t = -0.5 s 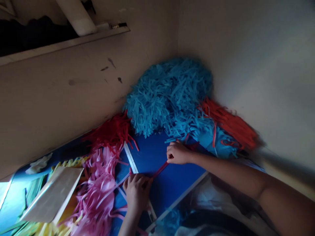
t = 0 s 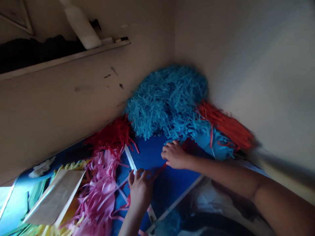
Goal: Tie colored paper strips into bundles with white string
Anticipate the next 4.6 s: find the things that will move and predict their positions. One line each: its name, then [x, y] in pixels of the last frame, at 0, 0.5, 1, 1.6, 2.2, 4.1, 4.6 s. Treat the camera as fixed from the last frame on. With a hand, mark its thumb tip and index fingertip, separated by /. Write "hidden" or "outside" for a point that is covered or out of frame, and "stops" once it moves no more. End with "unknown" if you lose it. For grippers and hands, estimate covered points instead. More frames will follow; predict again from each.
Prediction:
red paper strip bundle: [160, 170] [157, 171] [161, 171] [160, 168] [159, 178] hidden [166, 198]
left hand: [148, 179]/[159, 173] [155, 173]/[158, 175] [150, 179]/[152, 179] [151, 176]/[160, 171] [153, 176]/[158, 177] unknown
right hand: [166, 164]/[165, 163] [159, 171]/[161, 168] [167, 164]/[169, 163] [167, 162]/[168, 160] [159, 175]/[162, 176] [150, 172]/[147, 168] [160, 177]/[156, 179]

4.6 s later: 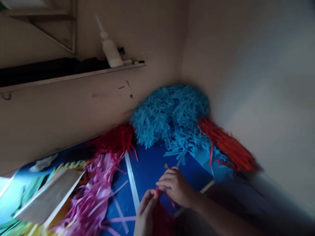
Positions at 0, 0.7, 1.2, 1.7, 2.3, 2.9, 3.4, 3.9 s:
red paper strip bundle: [160, 210] [158, 215] [158, 212] [160, 216] [158, 221] [159, 219] [158, 219] [159, 216]
left hand: [157, 193]/[156, 198] [154, 191]/[155, 191] [154, 194]/[155, 196] [156, 194]/[158, 195] [157, 195]/[158, 198] [157, 196]/[158, 199] [160, 197]/[160, 197] [158, 197]/[159, 197]
right hand: [157, 187]/[153, 188] [157, 184]/[157, 183] [156, 190]/[155, 188] [158, 191]/[159, 188] [160, 190]/[161, 190] [160, 193]/[160, 193] [160, 191]/[161, 194] [162, 189]/[163, 194]

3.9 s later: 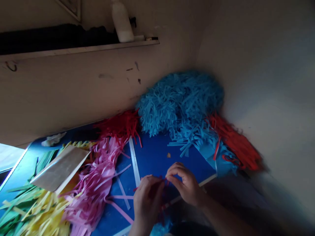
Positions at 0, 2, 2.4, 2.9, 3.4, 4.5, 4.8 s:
red paper strip bundle: [162, 200] hidden hidden [165, 195] [162, 202] [146, 226] [146, 226]
white string: hidden [219, 123] [220, 117] [169, 172] [162, 180] hidden hidden
right hand: [167, 176]/[167, 180] [222, 127]/[216, 126] [221, 117]/[219, 119] [170, 174]/[170, 180] [159, 187]/[153, 174] [187, 125]/[185, 120] [139, 165]/[138, 163]

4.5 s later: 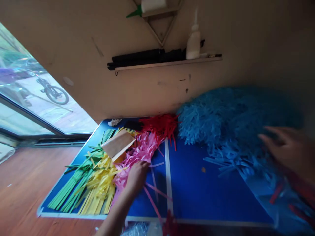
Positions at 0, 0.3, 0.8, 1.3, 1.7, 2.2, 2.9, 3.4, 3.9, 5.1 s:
pink fringed paper bundle: hidden hidden [136, 164] [132, 165] [123, 150] [129, 150] [131, 152] [132, 148] [171, 161] [179, 175]
left hand: [153, 170]/[156, 170] [146, 165]/[146, 170] [134, 163]/[135, 157] [120, 155]/[120, 158] [109, 132]/[108, 132] [109, 116]/[104, 104] [121, 140]/[119, 140] [130, 138]/[128, 137] [161, 177]/[174, 167] [171, 189]/[174, 177]
right hand: [243, 141]/[239, 135] [179, 163]/[177, 161] [147, 173]/[139, 164] [140, 175]/[141, 167] [138, 178]/[142, 171] [140, 177]/[143, 170] [150, 168]/[145, 164] [148, 167]/[144, 164] [188, 157]/[171, 152] [195, 195]/[187, 180]

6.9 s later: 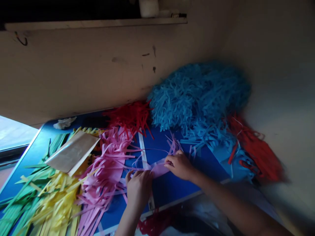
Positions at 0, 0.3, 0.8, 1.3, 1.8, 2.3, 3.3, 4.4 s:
left hand: [151, 172]/[152, 177] [149, 173]/[151, 178] [148, 171]/[149, 179] [150, 174]/[154, 171] [149, 176]/[154, 177] [148, 170]/[149, 172] [154, 170]/[156, 169] [149, 169]/[147, 172]
right hand: [165, 166]/[167, 165] [165, 168]/[167, 166] [164, 164]/[167, 164] [167, 159]/[167, 156] [171, 173]/[164, 167] [165, 161]/[169, 162] [162, 162]/[164, 163] [169, 160]/[171, 161]

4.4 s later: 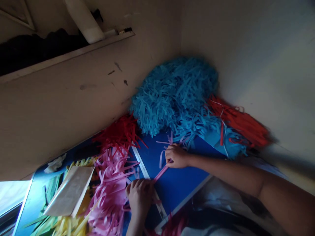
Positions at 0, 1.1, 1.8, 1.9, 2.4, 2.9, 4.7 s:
pink fringed paper bundle: [160, 173] [161, 171] [162, 170] [163, 171] [160, 169] [180, 208] hidden
left hand: [151, 180]/[151, 184] [151, 183]/[157, 177] [152, 177]/[153, 180] [152, 179]/[157, 176] [156, 174]/[160, 175] [157, 198]/[162, 194] unknown
right hand: [167, 163]/[170, 164] [166, 164]/[168, 165] [170, 160]/[171, 161] [169, 161]/[170, 161] [162, 169]/[165, 170] [164, 202]/[167, 198] [164, 133]/[166, 132]

